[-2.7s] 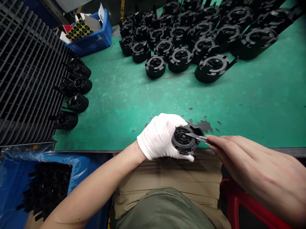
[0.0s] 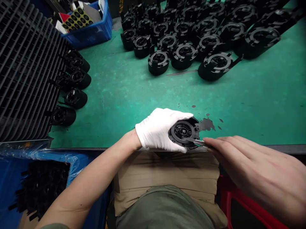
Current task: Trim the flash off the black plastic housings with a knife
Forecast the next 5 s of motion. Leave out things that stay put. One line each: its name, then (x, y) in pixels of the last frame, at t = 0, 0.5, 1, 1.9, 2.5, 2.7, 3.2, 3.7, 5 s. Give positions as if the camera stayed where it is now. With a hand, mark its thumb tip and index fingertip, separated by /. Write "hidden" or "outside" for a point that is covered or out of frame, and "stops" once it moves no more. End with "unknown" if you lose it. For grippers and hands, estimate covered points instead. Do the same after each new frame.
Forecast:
left hand: (189, 152)/(193, 120) (197, 156)/(188, 113) (196, 155)/(189, 115) (197, 156)/(189, 115) (196, 156)/(188, 115) (197, 155)/(189, 116) stops
right hand: (226, 156)/(206, 142) (216, 155)/(210, 138) (213, 159)/(207, 142) (210, 159)/(209, 147) (210, 159)/(209, 146) (210, 160)/(207, 145) (208, 157)/(208, 145) (209, 159)/(207, 145) unknown

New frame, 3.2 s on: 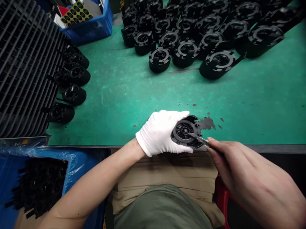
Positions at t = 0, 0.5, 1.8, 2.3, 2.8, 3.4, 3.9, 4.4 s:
round black plastic housing: (186, 132) (186, 132) (186, 132) (180, 124) (183, 133) (182, 134) (182, 134) (183, 138)
metal trimming knife: (206, 142) (204, 142) hidden (218, 151) (212, 147) (201, 144) (208, 144) (200, 141)
left hand: (197, 154)/(190, 114) (197, 155)/(190, 114) (198, 156)/(191, 115) (194, 142)/(174, 103) (194, 161)/(183, 115) (196, 161)/(186, 121) (196, 160)/(186, 122) (205, 156)/(182, 136)

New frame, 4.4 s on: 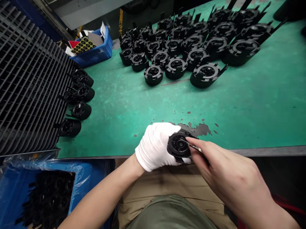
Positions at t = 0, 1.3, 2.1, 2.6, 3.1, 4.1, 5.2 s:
round black plastic housing: (180, 145) (194, 165) (161, 126) (164, 130) (167, 133) (169, 134) (170, 134)
metal trimming knife: (195, 147) (267, 142) hidden hidden (200, 133) (185, 122) (181, 125)
left hand: (202, 162)/(180, 143) (182, 218)/(208, 135) (158, 121)/(159, 110) (175, 147)/(162, 113) (181, 159)/(167, 116) (181, 152)/(171, 119) (178, 149)/(171, 118)
right hand: (193, 150)/(189, 141) (242, 143)/(244, 147) unknown

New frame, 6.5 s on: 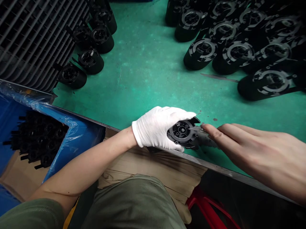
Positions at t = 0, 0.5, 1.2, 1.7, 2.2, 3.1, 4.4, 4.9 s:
metal trimming knife: (202, 129) (200, 132) (199, 144) (199, 144) (199, 141) (209, 144) (199, 145) (201, 142)
left hand: (183, 148)/(194, 115) (183, 148)/(194, 115) (189, 156)/(192, 113) (190, 157)/(193, 113) (188, 155)/(192, 114) (190, 157)/(194, 114) (182, 148)/(195, 114) (183, 149)/(194, 114)
right hand: (241, 145)/(204, 125) (231, 136)/(199, 128) (217, 161)/(200, 135) (222, 163)/(198, 140) (222, 157)/(202, 136) (209, 146)/(199, 132) (223, 165)/(200, 140) (224, 163)/(203, 138)

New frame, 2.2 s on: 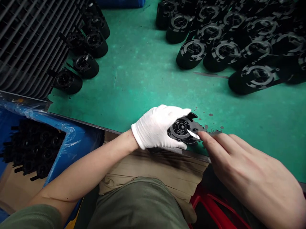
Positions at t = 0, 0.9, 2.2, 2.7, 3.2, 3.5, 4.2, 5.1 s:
round black plastic housing: (183, 128) (182, 128) (183, 128) (184, 128) (184, 128) (184, 128) (184, 127) (191, 130)
metal trimming knife: (198, 137) (207, 138) (198, 141) (200, 138) (200, 138) (199, 138) (201, 135) (223, 158)
left hand: (189, 151)/(189, 111) (190, 153)/(191, 111) (182, 145)/(192, 111) (183, 146)/(190, 111) (183, 145)/(190, 112) (183, 144)/(191, 111) (188, 144)/(189, 108) (202, 149)/(182, 121)
right hand: (221, 150)/(201, 131) (207, 141)/(197, 128) (223, 158)/(198, 136) (223, 156)/(201, 134) (220, 158)/(201, 133) (222, 158)/(203, 136) (207, 145)/(199, 130) (217, 166)/(221, 144)

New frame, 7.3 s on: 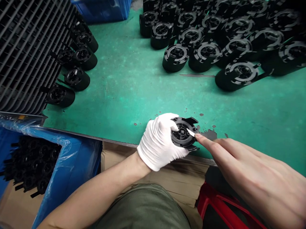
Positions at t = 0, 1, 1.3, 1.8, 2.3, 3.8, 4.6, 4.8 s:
round black plastic housing: (183, 134) (186, 130) (189, 134) (189, 135) (190, 131) (190, 131) (191, 132) (193, 135)
metal trimming knife: (194, 134) (226, 134) (220, 135) (211, 136) (233, 128) (210, 144) (211, 145) (234, 137)
left hand: (194, 145)/(179, 121) (189, 151)/(192, 106) (183, 146)/(205, 113) (196, 156)/(202, 110) (203, 158)/(197, 110) (198, 150)/(192, 112) (198, 151)/(195, 112) (188, 147)/(207, 116)
right hand: (236, 164)/(198, 136) (232, 141)/(222, 129) (229, 145)/(212, 130) (239, 141)/(210, 131) (233, 139)/(218, 128) (240, 161)/(207, 138) (249, 160)/(216, 139) (244, 152)/(227, 135)

